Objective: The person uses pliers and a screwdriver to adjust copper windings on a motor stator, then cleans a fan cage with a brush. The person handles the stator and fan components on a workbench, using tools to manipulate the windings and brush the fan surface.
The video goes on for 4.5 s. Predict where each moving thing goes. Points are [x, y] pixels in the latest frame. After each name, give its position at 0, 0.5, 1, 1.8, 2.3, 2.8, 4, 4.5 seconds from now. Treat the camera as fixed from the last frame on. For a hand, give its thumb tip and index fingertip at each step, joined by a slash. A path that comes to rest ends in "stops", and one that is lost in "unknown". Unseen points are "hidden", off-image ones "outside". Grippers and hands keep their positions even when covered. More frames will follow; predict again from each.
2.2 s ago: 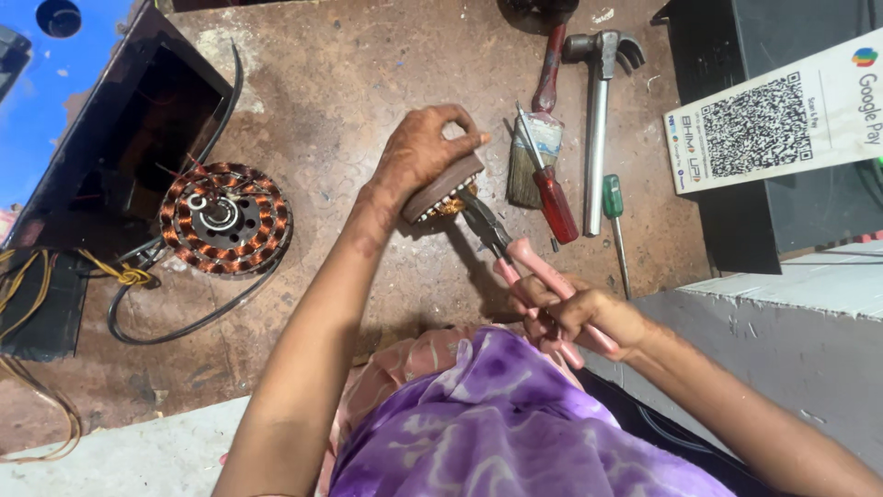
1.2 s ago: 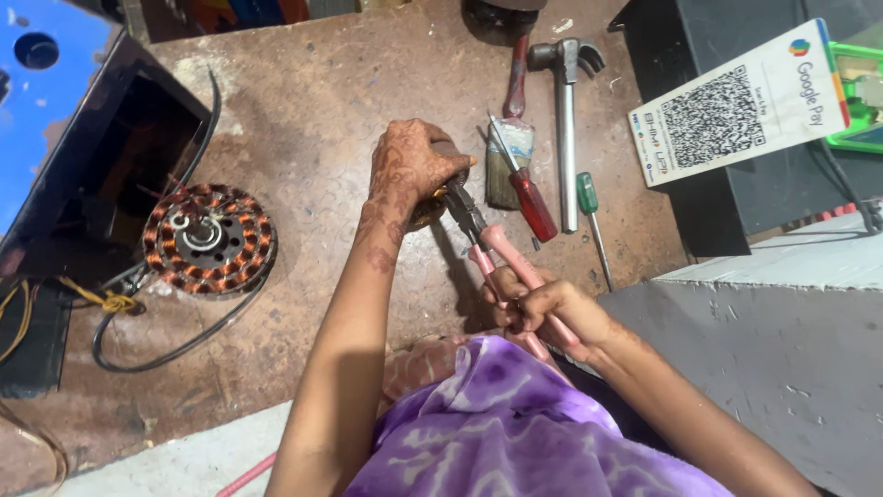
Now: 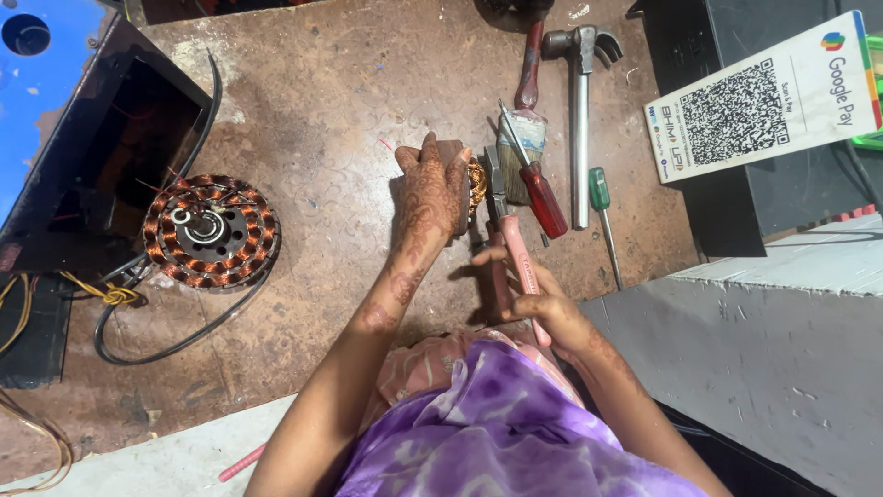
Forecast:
small copper-wound stator: [453, 177] [462, 178] [463, 178] [455, 185] [456, 185] [459, 178] [428, 156] [428, 156]
pink-handled pliers: [506, 237] [509, 240] [513, 239] [533, 273] [525, 256] [515, 239] [472, 224] [455, 224]
left hand: [467, 155]/[430, 135] [476, 153]/[445, 131] [477, 151]/[443, 131] [474, 151]/[465, 136] [470, 143]/[455, 131] [472, 151]/[443, 139] [500, 309]/[488, 302] [458, 319]/[447, 282]
right hand: [517, 317]/[478, 258] [527, 323]/[491, 265] [523, 321]/[521, 293] [566, 357]/[522, 265] [560, 341]/[512, 258] [525, 322]/[485, 272] [445, 265]/[468, 224] [435, 261]/[427, 230]

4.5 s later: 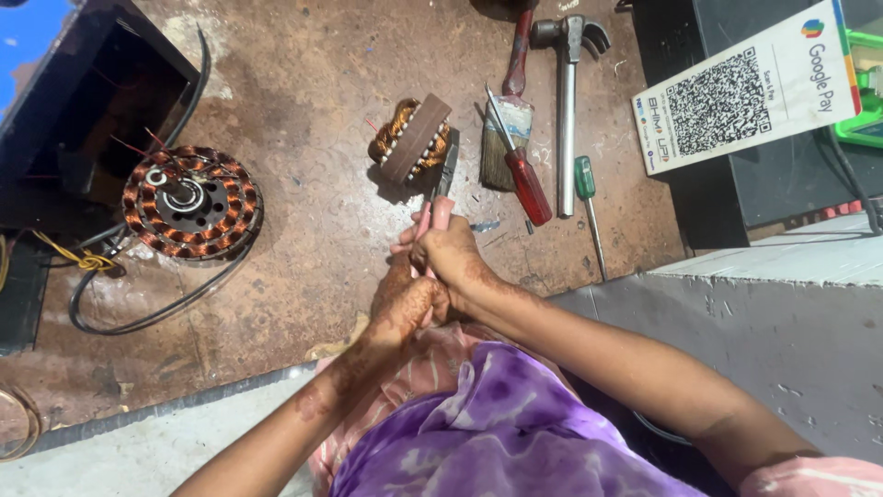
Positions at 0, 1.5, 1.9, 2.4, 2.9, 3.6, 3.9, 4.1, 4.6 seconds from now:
small copper-wound stator: [414, 139] [398, 147] [399, 149] [394, 173] [388, 205] [396, 207] [403, 201] [404, 201] [399, 208]
pink-handled pliers: [439, 207] [503, 207] [478, 178] [477, 156] stops
red-handled screwdriver: [517, 162] [517, 162] [517, 162] [517, 162] [517, 162] [517, 162] [517, 162] [517, 93] [537, 124]
small dark wire scrap: [484, 225] [484, 225] [484, 225] [484, 225] [470, 240] hidden hidden hidden hidden
left hand: [439, 304]/[432, 269] [421, 184]/[392, 118] [418, 186]/[390, 117] [404, 188]/[392, 136] [400, 212]/[384, 169] [412, 209]/[392, 168] [423, 201]/[400, 168] [425, 200]/[401, 166] [420, 213]/[392, 166]
right hand: [419, 247]/[413, 217] [501, 239]/[496, 219] [480, 195]/[487, 186] [510, 223]/[513, 215] [485, 249]/[486, 241] [583, 302]/[561, 273] [501, 184]/[509, 154] [471, 170]/[485, 115] [481, 175]/[482, 157]

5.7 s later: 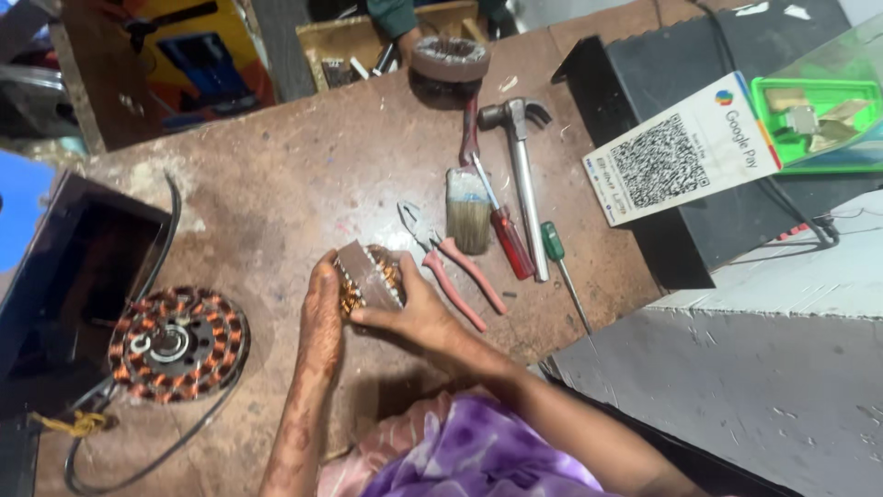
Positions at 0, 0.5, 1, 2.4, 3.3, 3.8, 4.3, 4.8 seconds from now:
small copper-wound stator: [368, 282] [486, 191] [556, 167] [569, 158] [557, 151] [386, 303] [378, 310] [378, 310]
red-handled screwdriver: [501, 221] [501, 221] [501, 221] [503, 204] [535, 150] [409, 355] [485, 308] [411, 232]
stator with white slot insulation: [448, 65] [448, 65] [448, 65] [352, 295] [353, 319] [315, 218] [357, 255] [366, 263]
left hand: [327, 268]/[335, 252] [252, 307]/[194, 280] [195, 333]/[159, 311] [387, 319]/[363, 293] [368, 339]/[341, 309] [312, 273]/[312, 222] [372, 259]/[351, 242] [348, 276]/[358, 266]
right hand: [353, 315]/[379, 254] [460, 224]/[500, 176] [525, 189]/[571, 160] [499, 250]/[517, 213] [542, 182]/[559, 138] [419, 337]/[385, 314] [445, 302]/[446, 273] [385, 270]/[391, 222]

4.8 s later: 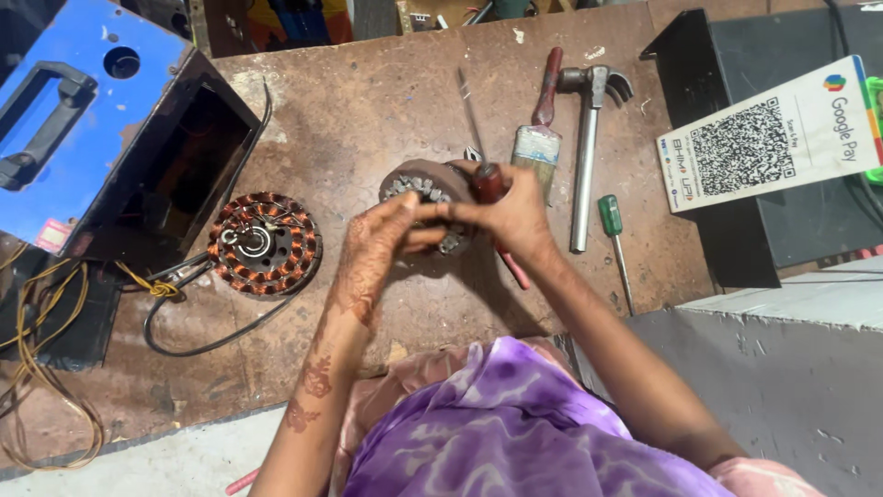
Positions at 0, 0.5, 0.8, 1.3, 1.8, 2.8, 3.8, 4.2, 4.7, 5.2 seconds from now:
red-handled screwdriver: [483, 163] [455, 140] [494, 175] [523, 249] [469, 223] [404, 196] [429, 183] [433, 183] [391, 213] [366, 177]
claw hammer: [588, 145] [588, 145] [588, 145] [588, 145] [588, 145] [597, 139] [569, 123] [564, 170] [603, 218] [559, 226]
stator with white slot insulation: [425, 202] [432, 193] [424, 200] [422, 200] [418, 192] [406, 188] stops
left hand: [407, 208]/[414, 207] [416, 202]/[388, 173] [414, 218]/[375, 197] [419, 223]/[374, 200] [458, 255]/[454, 205] [437, 220]/[435, 194] [445, 204]/[446, 184] [443, 206]/[445, 193] [427, 217]/[430, 202] [415, 207]/[425, 200]
right hand: [442, 210]/[454, 170] [444, 171]/[458, 154] [506, 230]/[498, 165] [555, 290]/[522, 241] [501, 241]/[503, 224] [572, 144]/[574, 155] [681, 187]/[642, 105] [691, 215]/[643, 152] [595, 249]/[612, 214] [530, 249]/[577, 207]

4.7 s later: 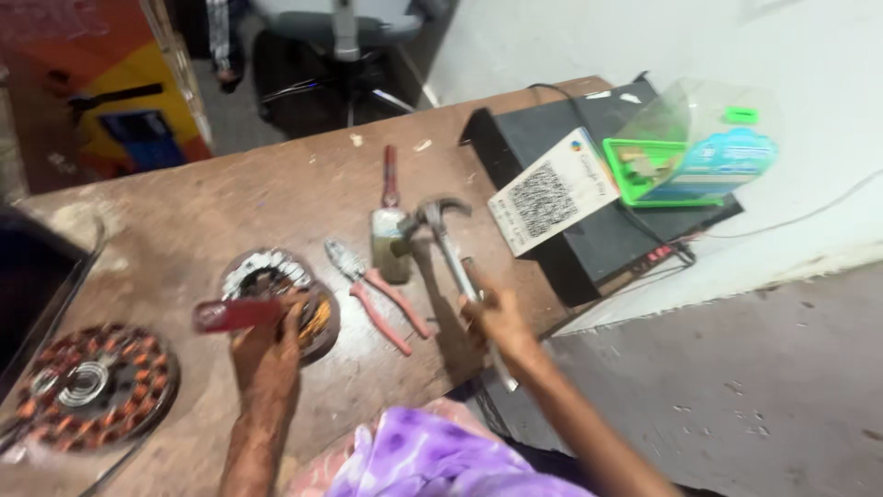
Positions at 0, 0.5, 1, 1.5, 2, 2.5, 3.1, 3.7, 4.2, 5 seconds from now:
small copper-wound stator: [309, 320] [309, 320] [309, 320] [309, 320] [290, 296] [422, 137] [445, 171] [435, 169] stops
red-handled screwdriver: [255, 313] [222, 283] [191, 285] [99, 366] [236, 354] [226, 398] [235, 370] stops
claw hammer: [459, 273] [429, 289] stops
stator with white slot insulation: [268, 284] [268, 284] [274, 281] [267, 284] [305, 268] [443, 113] [436, 133] [431, 129] stops
large ceiling fan stator with shaft: [97, 387] [97, 387] [97, 387] [97, 387] [97, 387] [97, 387] [97, 387] [97, 387] [97, 387] [144, 369]
blue metal box with handle: [30, 283] [30, 283] [30, 283] [30, 283] [30, 283] [30, 283] [30, 283] outside outside outside
left hand: [296, 308]/[296, 293] [281, 302]/[291, 294] [267, 301]/[279, 292] [210, 356]/[227, 345] [225, 421]/[229, 411] [215, 459]/[211, 444] [167, 401]/[148, 374] [19, 332]/outside [3, 320]/outside [11, 320]/outside
right hand: [463, 302]/[469, 268] [412, 317]/[443, 269] [319, 306]/[279, 282] [310, 321]/[268, 298] [313, 337]/[320, 276] [423, 173]/[447, 125] [443, 178]/[437, 128] [397, 170]/[418, 114] [176, 283]/[154, 210] [150, 383]/[151, 357]

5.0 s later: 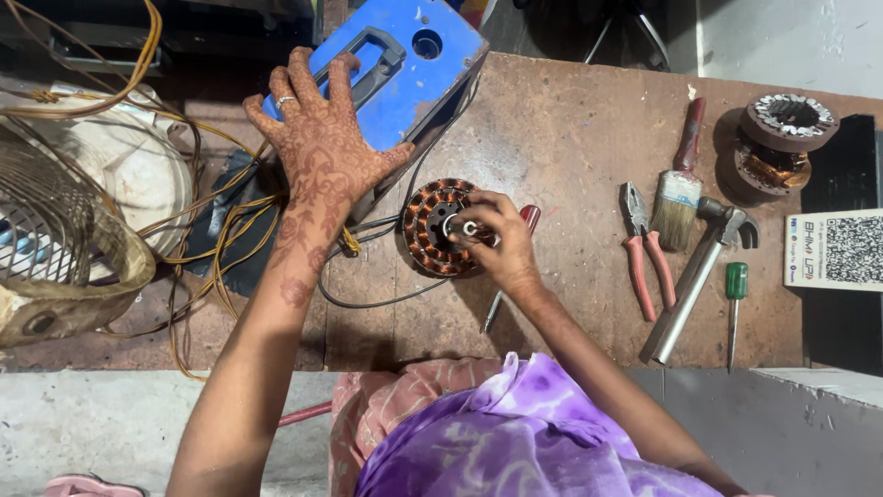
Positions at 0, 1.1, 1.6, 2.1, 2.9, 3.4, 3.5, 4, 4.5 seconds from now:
pink-handled pliers: [644, 244] [644, 244] [644, 244] [644, 244] [625, 245] [697, 241] [722, 274] [753, 261] [776, 272]
red-handled screwdriver: [513, 265] [513, 265] [513, 265] [513, 265] [513, 265] [638, 229] [711, 247] [735, 268] [751, 243]
large ceiling fan stator with shaft: [448, 228] [849, 160] outside outside outside stops
blue metal box with handle: [379, 83] hidden [424, 128] [424, 128] [424, 128] [424, 128] [424, 128] [424, 128] [376, 104]
right hand: [451, 241]/[457, 221] outside outside outside [597, 274]/[629, 238] [681, 252]/[677, 234] [695, 268]/[717, 250] [715, 280]/[763, 262] [706, 257]/[738, 241]

